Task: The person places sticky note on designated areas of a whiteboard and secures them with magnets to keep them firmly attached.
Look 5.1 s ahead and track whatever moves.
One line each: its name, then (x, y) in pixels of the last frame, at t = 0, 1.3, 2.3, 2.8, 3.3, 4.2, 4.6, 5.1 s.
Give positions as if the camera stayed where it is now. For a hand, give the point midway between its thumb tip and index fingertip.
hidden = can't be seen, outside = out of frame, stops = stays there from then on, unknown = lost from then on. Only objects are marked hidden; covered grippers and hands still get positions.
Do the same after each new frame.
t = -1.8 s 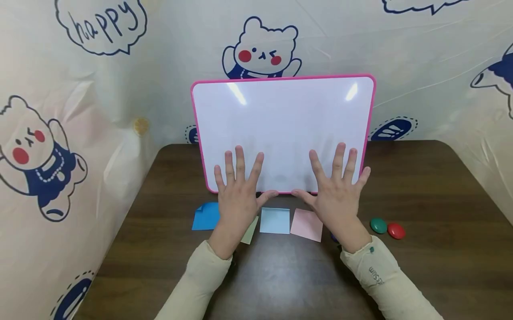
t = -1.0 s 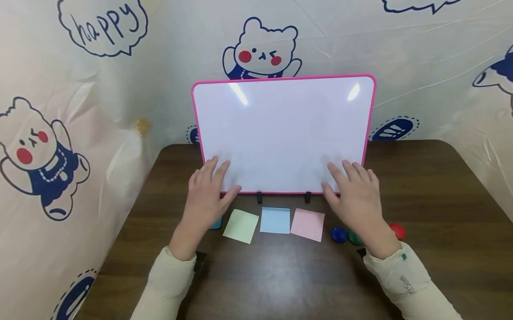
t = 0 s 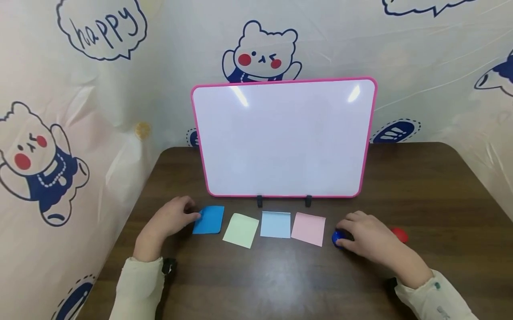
dark blue sticky note: (209, 220) (213, 214) (224, 174) (230, 150) (231, 138) (230, 134) (228, 135) (232, 136)
round blue magnet: (339, 238) (339, 240) (330, 222) (296, 194) (259, 168) (237, 138) (228, 124) (225, 124)
left hand: (189, 212) (193, 208) (202, 169) (208, 146) (209, 131) (209, 127) (203, 124) (199, 118)
right hand: (330, 237) (328, 244) (319, 224) (284, 198) (248, 170) (226, 141) (218, 126) (215, 123)

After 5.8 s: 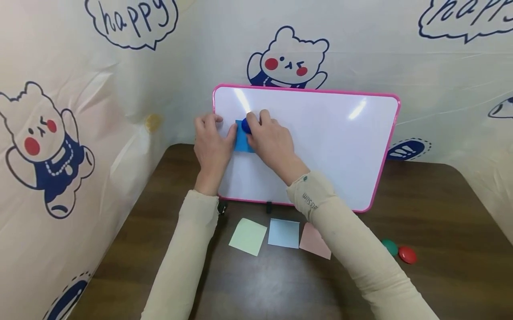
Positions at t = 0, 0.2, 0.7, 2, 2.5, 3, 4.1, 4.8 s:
light green sticky note: (248, 236) (248, 236) (248, 236) (248, 236) (245, 236) (257, 202) (294, 141) (293, 141)
round green magnet: hidden hidden hidden (372, 258) (373, 263) (364, 254) stops
left hand: (221, 121) (221, 124) (229, 150) (238, 226) (236, 218) (244, 187) (270, 128) (275, 124)
right hand: (240, 126) (245, 131) (276, 163) (346, 237) (353, 251) stops

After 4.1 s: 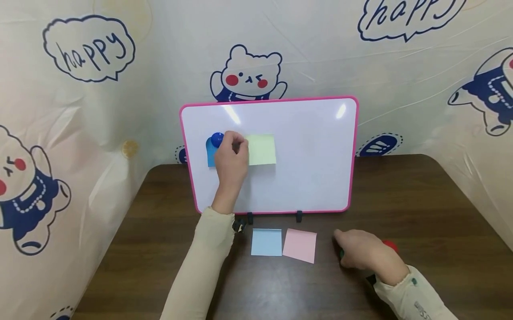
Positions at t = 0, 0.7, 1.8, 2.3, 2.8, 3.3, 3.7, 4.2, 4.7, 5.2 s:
round green magnet: (341, 254) (340, 254) (303, 190) (263, 138) stops
left hand: (236, 139) (241, 135) (239, 137) (240, 137) (236, 138) (236, 138) (236, 138) (236, 140) (237, 144) (255, 183)
right hand: (333, 252) (332, 252) (291, 195) (253, 141) (250, 136) (250, 136) (252, 136) (291, 145) (347, 197) (358, 243)

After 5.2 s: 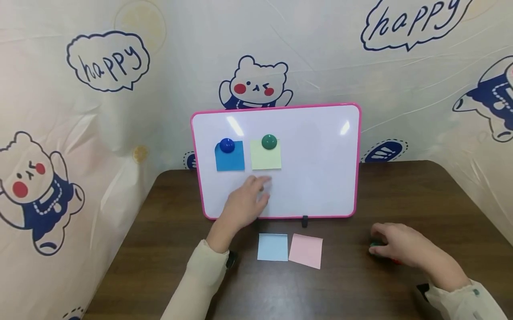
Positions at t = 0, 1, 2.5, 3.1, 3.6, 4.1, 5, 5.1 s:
light blue sticky note: (273, 247) (273, 247) (286, 221) (298, 198) (306, 173) (310, 154) stops
round green magnet: (375, 246) (366, 240) stops
left hand: (262, 187) (260, 238) (273, 206) (277, 185) (287, 158) (290, 141) stops

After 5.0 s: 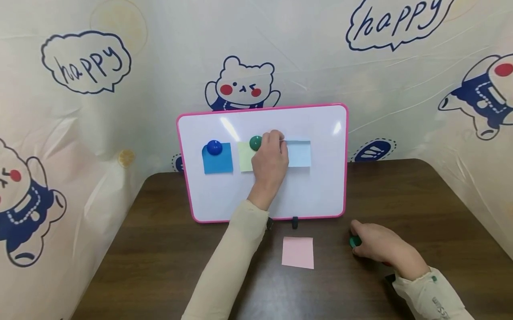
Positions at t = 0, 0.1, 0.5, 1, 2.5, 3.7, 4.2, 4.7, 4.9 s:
round green magnet: (355, 242) (355, 241) (356, 242) (355, 240) (297, 136) stops
left hand: (276, 141) (277, 142) (281, 140) (295, 144) (276, 146) (275, 148) (276, 167) (288, 220) (285, 243)
right hand: (347, 245) (347, 245) (347, 245) (347, 245) (287, 139) (292, 145) (340, 185) (378, 248) (378, 258)

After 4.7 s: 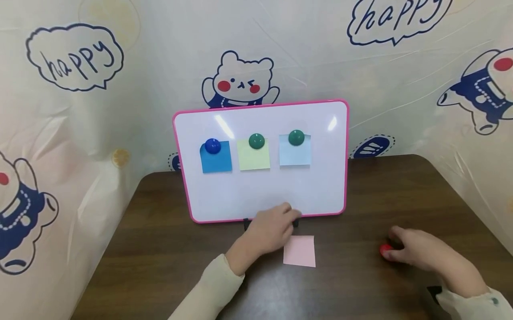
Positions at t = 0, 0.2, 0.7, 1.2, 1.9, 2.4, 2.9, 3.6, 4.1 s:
pink sticky note: (300, 251) (300, 251) (300, 255) (283, 211) (265, 191) (265, 193) (266, 192) (260, 194) (260, 194)
round red magnet: (387, 252) (387, 252) (368, 247) (327, 216) (272, 207) (271, 208) (273, 206) (263, 183) (262, 180)
left hand: (289, 219) (286, 243) (279, 242) (260, 205) (248, 188) stops
right hand: (379, 246) (379, 256) (360, 251) (318, 222) (262, 204) (262, 212) (264, 210) (257, 186) (257, 182)

